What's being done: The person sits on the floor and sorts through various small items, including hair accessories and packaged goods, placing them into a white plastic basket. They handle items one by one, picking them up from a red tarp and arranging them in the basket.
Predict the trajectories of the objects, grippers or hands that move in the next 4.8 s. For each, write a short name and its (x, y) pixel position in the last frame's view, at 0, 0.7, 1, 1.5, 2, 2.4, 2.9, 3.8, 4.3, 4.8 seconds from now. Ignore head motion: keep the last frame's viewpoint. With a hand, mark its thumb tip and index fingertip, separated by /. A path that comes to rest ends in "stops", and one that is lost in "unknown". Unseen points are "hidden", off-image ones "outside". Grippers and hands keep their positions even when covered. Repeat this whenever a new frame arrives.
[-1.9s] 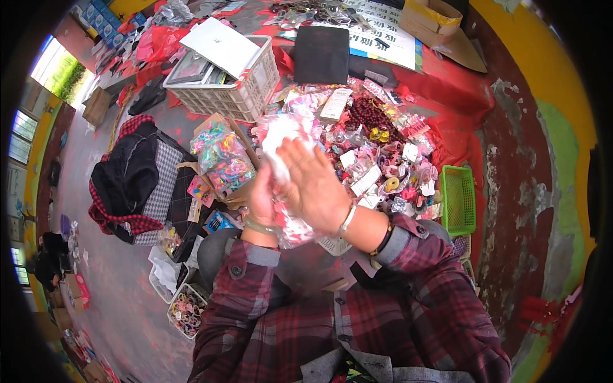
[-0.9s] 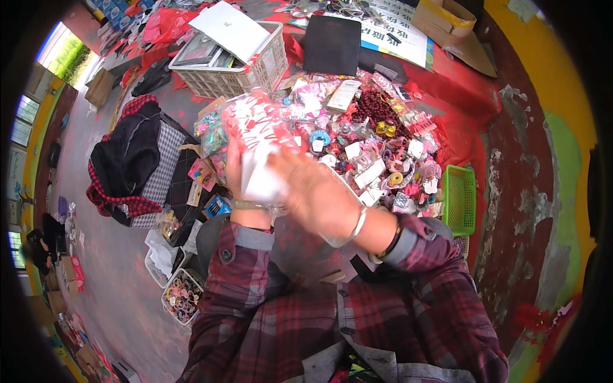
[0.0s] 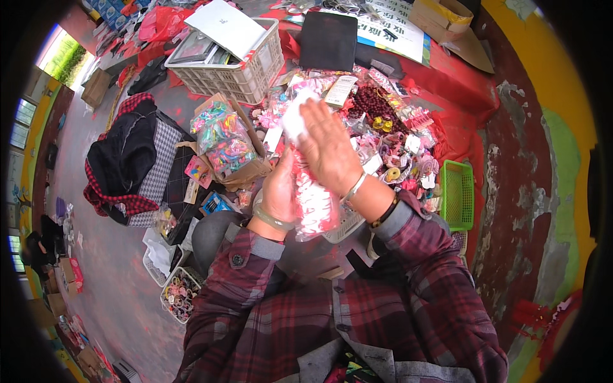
white wiping tissue: (298, 117) (307, 114) (262, 178) (345, 117) (310, 164) (304, 173) (342, 111) (317, 140) (338, 107) (316, 132)
clear packet of red hair clips: (311, 172) (311, 162) (274, 146) (293, 156) (278, 148) (249, 143) (313, 147) (307, 179) (313, 176) (310, 181)
left hand: (286, 148)/(307, 136) (284, 142)/(305, 132) (252, 137)/(280, 125) (265, 134)/(295, 123) (252, 133)/(259, 120) (221, 134)/(226, 119) (258, 134)/(230, 114) (311, 176)/(315, 156) (316, 174)/(320, 159) (318, 177)/(322, 167)
right hand: (302, 142)/(302, 110) (309, 139)/(311, 109) (277, 197)/(269, 161) (354, 102)/(337, 109) (301, 141)/(289, 150) (302, 155)/(291, 163) (346, 122)/(339, 115) (323, 135)/(316, 136) (340, 109)/(340, 127) (319, 128)/(327, 142)

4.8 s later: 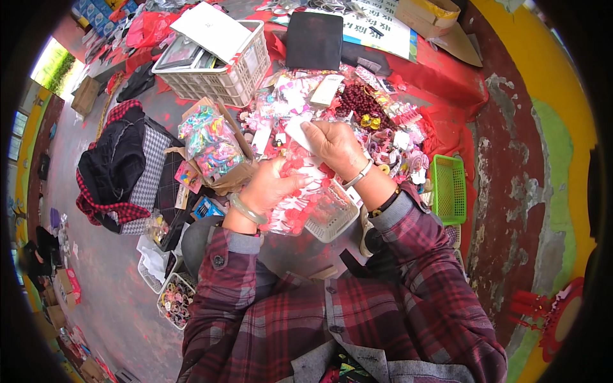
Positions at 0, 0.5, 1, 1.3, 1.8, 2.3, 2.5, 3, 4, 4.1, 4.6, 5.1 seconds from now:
white wiping tissue: (300, 132) (302, 140) (315, 145) (303, 138) (346, 119) (307, 123) (312, 116) (337, 99) (278, 183) (260, 196) (273, 160) (266, 180)
clear packet of red hair clips: (296, 182) (296, 181) (300, 183) (299, 183) (290, 174) (295, 178) (297, 179) (300, 158) (262, 143) (250, 143) (280, 157) (238, 138)
left hand: (304, 178)/(308, 167) (305, 177)/(308, 167) (304, 180)/(310, 165) (308, 183)/(313, 169) (288, 164)/(295, 149) (297, 168)/(304, 155) (291, 172)/(302, 155) (283, 155)/(297, 147) (235, 138)/(253, 128) (232, 138)/(249, 126) (255, 146)/(274, 136) (212, 133)/(231, 119)
right hand: (302, 128)/(312, 142) (297, 142)/(299, 144) (308, 144)/(302, 140) (300, 135)/(308, 147) (360, 83)/(340, 91) (305, 125)/(323, 137) (313, 115)/(320, 128) (351, 87)/(334, 90) (266, 201)/(262, 162) (264, 204)/(261, 165) (276, 169)/(275, 130) (284, 174)/(268, 164)

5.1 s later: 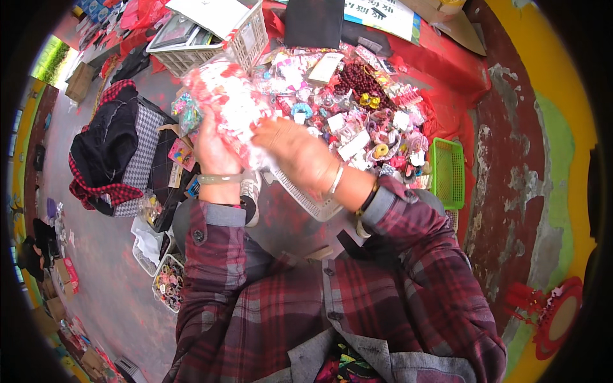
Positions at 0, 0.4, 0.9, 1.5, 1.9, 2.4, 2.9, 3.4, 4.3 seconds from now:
white wiping tissue: (261, 153) (329, 161) hidden hidden hidden hidden hidden hidden hidden
clear packet of red hair clips: (233, 110) (279, 120) (303, 176) (304, 180) (301, 178) (297, 175) hidden hidden hidden
small white plastic basket: (314, 182) (314, 182) (314, 182) (314, 182) (314, 182) (314, 182) (296, 160) (299, 168) (300, 185)
left hand: (206, 106)/(226, 92) (247, 109)/(269, 101) (231, 118)/(244, 112) (219, 128)/(233, 122) (230, 128)/(242, 122) (234, 127)/(248, 122) (234, 127)/(249, 122) (236, 127)/(252, 122) (233, 131)/(244, 129)
right hand: (279, 147)/(263, 137) (296, 122)/(288, 115) (311, 179)/(315, 177) (304, 190)/(315, 181) (303, 190)/(310, 183) (296, 184)/(308, 171) (315, 180)/(315, 172) (319, 170)/(318, 164) (330, 200)/(332, 197)

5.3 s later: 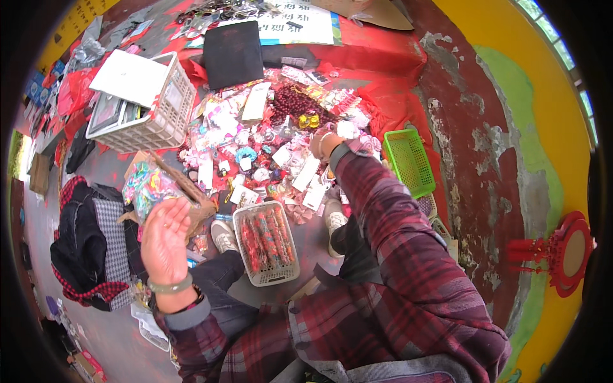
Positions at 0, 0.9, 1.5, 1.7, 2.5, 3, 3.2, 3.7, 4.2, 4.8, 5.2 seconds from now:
white wiping tissue: hidden hidden hidden (340, 147) (346, 145) (326, 156) (314, 163) (270, 188) (285, 155) (278, 172) (285, 165)
clear packet of multicolored hair clips: (352, 117) (352, 117) (345, 111) (319, 109) (297, 116) (205, 171) (182, 212) (175, 234) (233, 215) stops
left hand: (160, 210)/(172, 199) (191, 160)/(199, 159) (191, 150)/(197, 151) (191, 151)/(198, 152) (208, 166)/(216, 165) (192, 181)/(215, 167) (187, 187)/(201, 169) (170, 214)/(184, 185) (215, 192)/(234, 178) stops
right hand: (321, 160)/(320, 156) (371, 134)/(372, 136) (353, 122)/(354, 126) (335, 126)/(337, 121) (323, 130)/(318, 123) (274, 184)/(254, 181) (269, 244)/(242, 234) (282, 159)/(270, 152) (309, 131)/(303, 125) (319, 124)/(275, 115) (318, 117)/(287, 119)

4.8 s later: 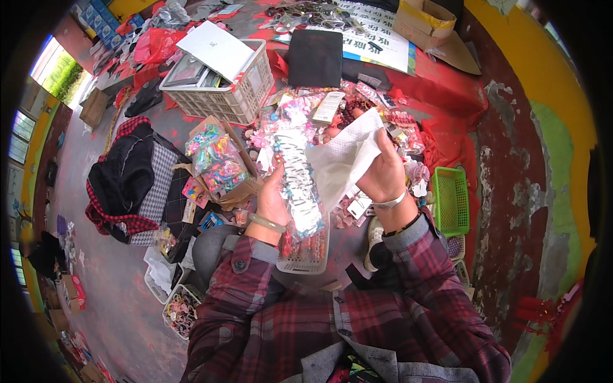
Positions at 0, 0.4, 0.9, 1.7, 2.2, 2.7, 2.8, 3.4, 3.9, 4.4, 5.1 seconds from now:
white wiping tissue: (345, 158) (348, 158) (290, 195) (310, 162) (290, 199) (289, 194) (285, 209) (284, 209) (308, 159) (285, 195) (295, 211)
clear packet of multicolored hair clips: (296, 180) (299, 180) (296, 182) (313, 203) (294, 180) (292, 168) (281, 173) (281, 167) (316, 204) (272, 168) (267, 168)
left hand: (280, 165)/(300, 161) (284, 164)/(302, 160) (279, 163)/(307, 159) (300, 180)/(318, 170) (270, 160)/(296, 157) (270, 160)/(293, 154) (261, 156)/(286, 151) (255, 156)/(275, 149) (296, 177)/(315, 169) (246, 158)/(271, 147) (236, 162)/(260, 148)
right hand: (387, 128)/(353, 113) (385, 125)/(359, 120) (304, 201)/(301, 162) (308, 173)/(313, 142) (287, 218)/(283, 184) (290, 212)/(286, 180) (285, 224)/(279, 192) (290, 224)/(281, 191) (310, 168)/(314, 138) (291, 206)/(286, 172) (292, 207)/(289, 195)

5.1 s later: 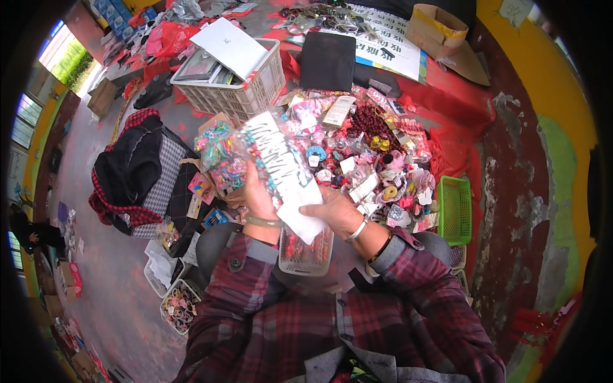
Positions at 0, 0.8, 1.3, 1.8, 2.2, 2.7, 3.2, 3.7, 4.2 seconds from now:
white wiping tissue: (303, 213) (288, 212) (284, 217) (295, 184) (326, 149) (314, 160) (365, 141) (355, 158) (337, 170)
clear packet of multicolored hair clips: (277, 168) (276, 172) (292, 170) (310, 190) (318, 203) (311, 204) (314, 191) (320, 197) (320, 202)
left hand: (247, 160)/(271, 147) (256, 155)/(276, 146) (264, 155)/(298, 145) (287, 167)/(313, 166) (303, 178)/(323, 173) (294, 179)/(313, 173) (300, 173)/(322, 163) (319, 183)/(325, 160) (324, 187)/(330, 168)
right hand: (301, 208)/(297, 196) (308, 226)/(294, 202) (295, 236)/(288, 194) (300, 207)/(301, 168) (323, 168)/(331, 134) (308, 189)/(310, 154) (389, 127)/(369, 132) (366, 141)/(348, 136) (336, 157)/(333, 151)

